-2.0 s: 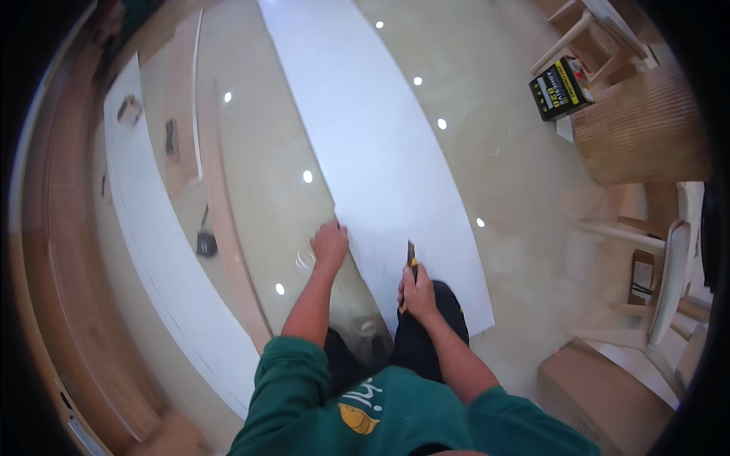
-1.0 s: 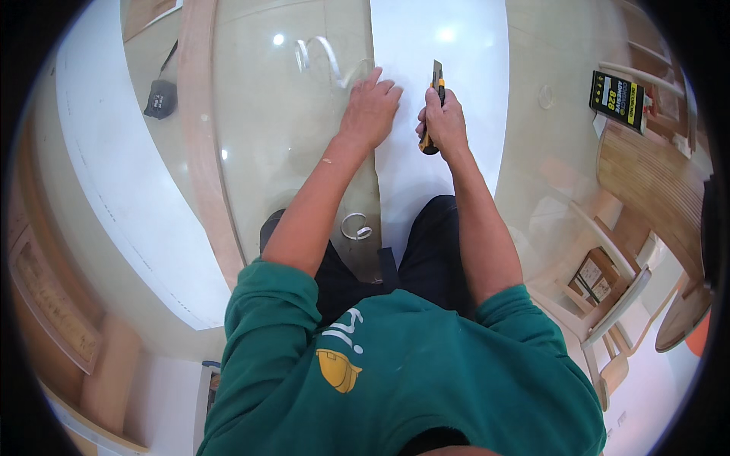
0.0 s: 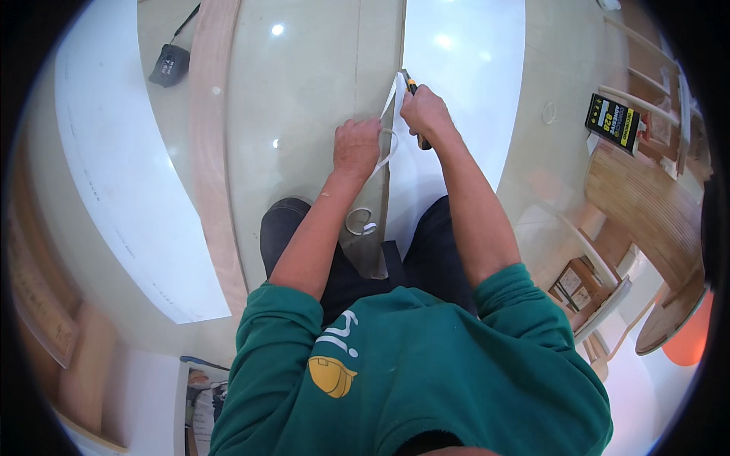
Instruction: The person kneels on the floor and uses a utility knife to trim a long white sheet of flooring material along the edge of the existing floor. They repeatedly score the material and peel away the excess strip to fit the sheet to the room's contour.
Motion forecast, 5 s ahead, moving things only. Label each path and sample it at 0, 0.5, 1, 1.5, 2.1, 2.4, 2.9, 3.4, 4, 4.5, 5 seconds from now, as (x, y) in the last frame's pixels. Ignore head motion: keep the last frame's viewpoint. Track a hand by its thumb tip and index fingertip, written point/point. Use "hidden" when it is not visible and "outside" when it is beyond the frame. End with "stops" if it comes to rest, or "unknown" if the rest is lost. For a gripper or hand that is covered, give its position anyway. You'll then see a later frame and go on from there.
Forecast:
yellow and black utility knife: (414, 93) (413, 88) (415, 88) (414, 90) (410, 94) (412, 100) (412, 105) (411, 103) (413, 113) (409, 115) (407, 123)
long curly white trim strip: (387, 139) (386, 150) (387, 155) (385, 157) (383, 172) (381, 181) (381, 191) (382, 196) (382, 213) (381, 222) (382, 228)
left hand: (378, 129)/(377, 130) (383, 132)/(381, 129) (379, 132)/(382, 133) (379, 141)/(381, 142) (376, 150)/(380, 152) (373, 153)/(378, 153) (374, 160)/(377, 161) (374, 164)/(376, 165) (367, 171)/(370, 170) (368, 187)/(370, 187) (368, 196)/(369, 196)
right hand: (410, 98)/(415, 106) (408, 99)/(411, 108) (406, 97)/(411, 109) (408, 98)/(416, 104) (403, 101)/(410, 110) (403, 106)/(410, 116) (405, 110)/(414, 119) (406, 111)/(411, 120) (407, 116)/(416, 123) (400, 120)/(410, 127) (401, 125)/(409, 132)

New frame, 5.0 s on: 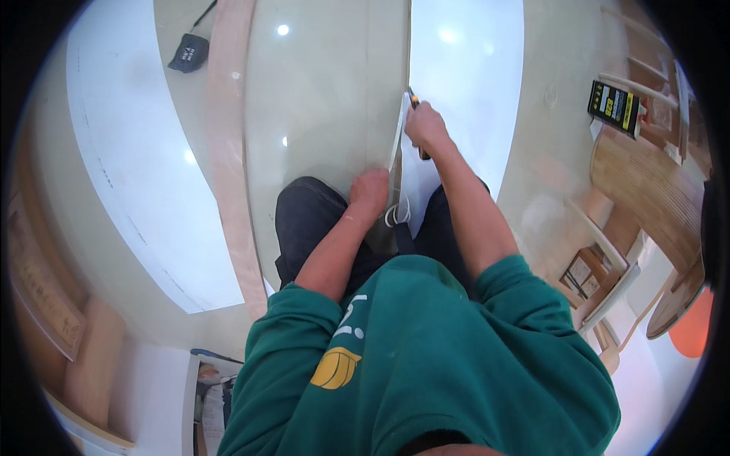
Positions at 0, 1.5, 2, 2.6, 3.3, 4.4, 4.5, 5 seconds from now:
yellow and black utility knife: (416, 107) (417, 129) (415, 128) (417, 139) (467, 213) (423, 140) stops
long curly white trim strip: (396, 205) (387, 223) (388, 222) (385, 222) (415, 131) (337, 158) (337, 160) (344, 162)
left hand: (380, 179)/(382, 179) (378, 205)/(377, 206) (382, 213)/(380, 215) (379, 214)/(376, 213) (333, 253)/(325, 236) (389, 159)/(386, 161) (389, 161)/(386, 166) (396, 167)/(392, 175)
right hand: (410, 109)/(418, 116) (411, 132)/(422, 138) (409, 133)/(419, 140) (410, 141)/(419, 147) (481, 202)/(465, 202) (417, 144)/(424, 149) stops

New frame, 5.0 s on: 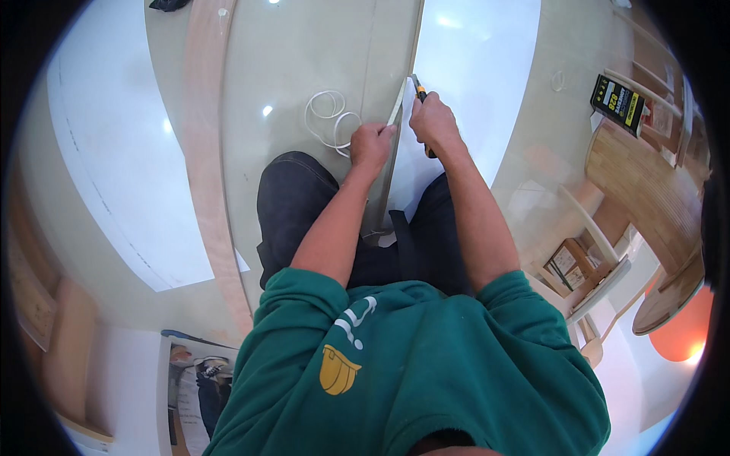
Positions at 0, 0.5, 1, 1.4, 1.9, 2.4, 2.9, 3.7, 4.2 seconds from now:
yellow and black utility knife: (422, 99) (420, 95) (419, 96) (420, 95) (422, 100) (418, 104) (417, 112) (416, 120) (416, 118)
long curly white trim strip: (334, 121) (336, 125) (335, 127) (339, 128) (340, 132) (343, 141) (344, 144) stops
left hand: (393, 130)/(387, 138) (395, 131)/(389, 138) (394, 131)/(389, 136) (396, 135)/(390, 140) (396, 142)/(390, 147) (393, 153)/(386, 158) (391, 166)/(382, 170) (389, 177)/(379, 175) (385, 179)/(380, 177)
right hand: (415, 102)/(427, 109) (415, 98)/(421, 108) (416, 99)/(424, 104) (415, 99)/(422, 105) (416, 101)/(425, 110) (412, 106)/(420, 116) (410, 116)/(420, 123) (409, 120)/(419, 129) (409, 123)/(419, 130)

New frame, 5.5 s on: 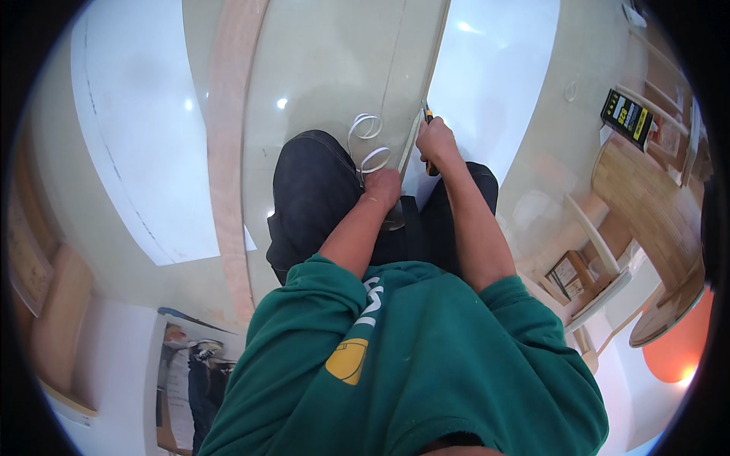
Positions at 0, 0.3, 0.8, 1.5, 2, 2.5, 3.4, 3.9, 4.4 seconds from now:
yellow and black utility knife: (429, 121) (428, 124) (427, 135) (414, 176) (473, 168) (487, 174) (477, 171) (446, 195) (438, 181)
long curly white trim strip: (370, 145) (372, 151) (372, 154) (379, 186) (352, 110) (339, 94) (344, 131) (381, 144) (392, 148)
left hand: (390, 184)/(390, 184) (388, 189)/(388, 188) (386, 194)/(384, 194) (381, 211)/(378, 208) (401, 104)/(390, 97) (400, 88)/(393, 88) (386, 182)/(374, 180) (397, 256)/(403, 243) (336, 189)/(310, 164)
right hand: (419, 124)/(428, 133) (418, 125)/(427, 134) (419, 137)/(429, 144) (411, 172)/(421, 176) (473, 164)/(465, 169) (489, 165)/(476, 171) (476, 164)/(470, 164) (431, 204)/(441, 190) (426, 187)/(433, 179)

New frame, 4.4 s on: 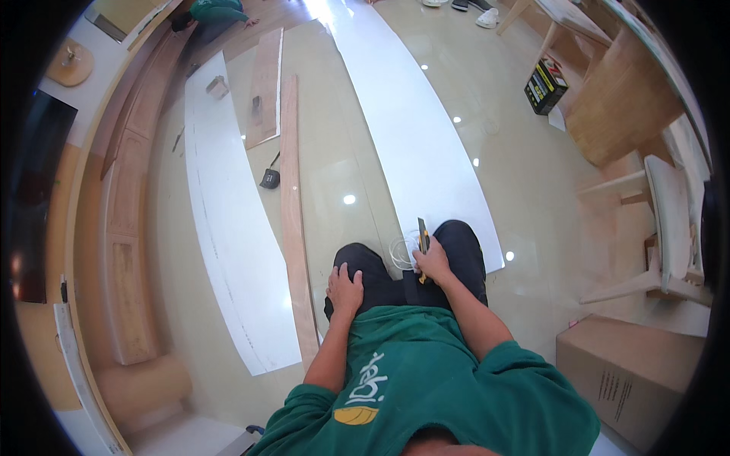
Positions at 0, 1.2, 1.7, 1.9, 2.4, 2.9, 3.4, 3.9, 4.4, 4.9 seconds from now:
yellow and black utility knife: (423, 245) (447, 142) (400, 76) (387, 84) (421, 113) (443, 21) outside outside outside outside
long curly white trim strip: (405, 252) (311, 164) (311, 164) (311, 164) (311, 164) (311, 164) hidden hidden hidden hidden
left hand: (358, 273)/(341, 264) (352, 258)/(350, 259) (301, 253)/(298, 256) (327, 273)/(324, 280) (251, 157)/(251, 174) (228, 120)/(230, 143) (247, 69)/(246, 82) outside outside outside
right hand: (415, 252)/(422, 247) (442, 138)/(445, 154) (383, 80)/(389, 81) (381, 86)/(388, 85) (418, 109)/(420, 120) (435, 19)/(442, 27) outside outside outside outside

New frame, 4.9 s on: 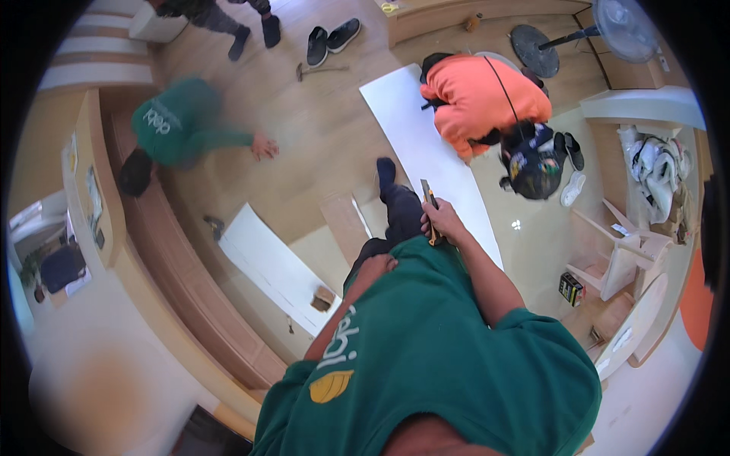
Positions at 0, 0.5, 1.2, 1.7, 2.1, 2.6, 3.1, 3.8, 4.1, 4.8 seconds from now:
yellow and black utility knife: (431, 205) (396, 115) (403, 97) (402, 95) (375, 86) (375, 85) (372, 97) stops
left hand: (399, 265)/(396, 265) (362, 142)/(360, 137) (368, 100)/(367, 94) (368, 98)/(368, 94) (365, 102)/(363, 102) stops
right hand: (424, 203)/(426, 210) (394, 119)/(399, 121) (393, 104)/(405, 99) (392, 103)/(404, 99) (379, 89)/(375, 85) (372, 88)/(375, 85) (369, 98)/(375, 100) stops

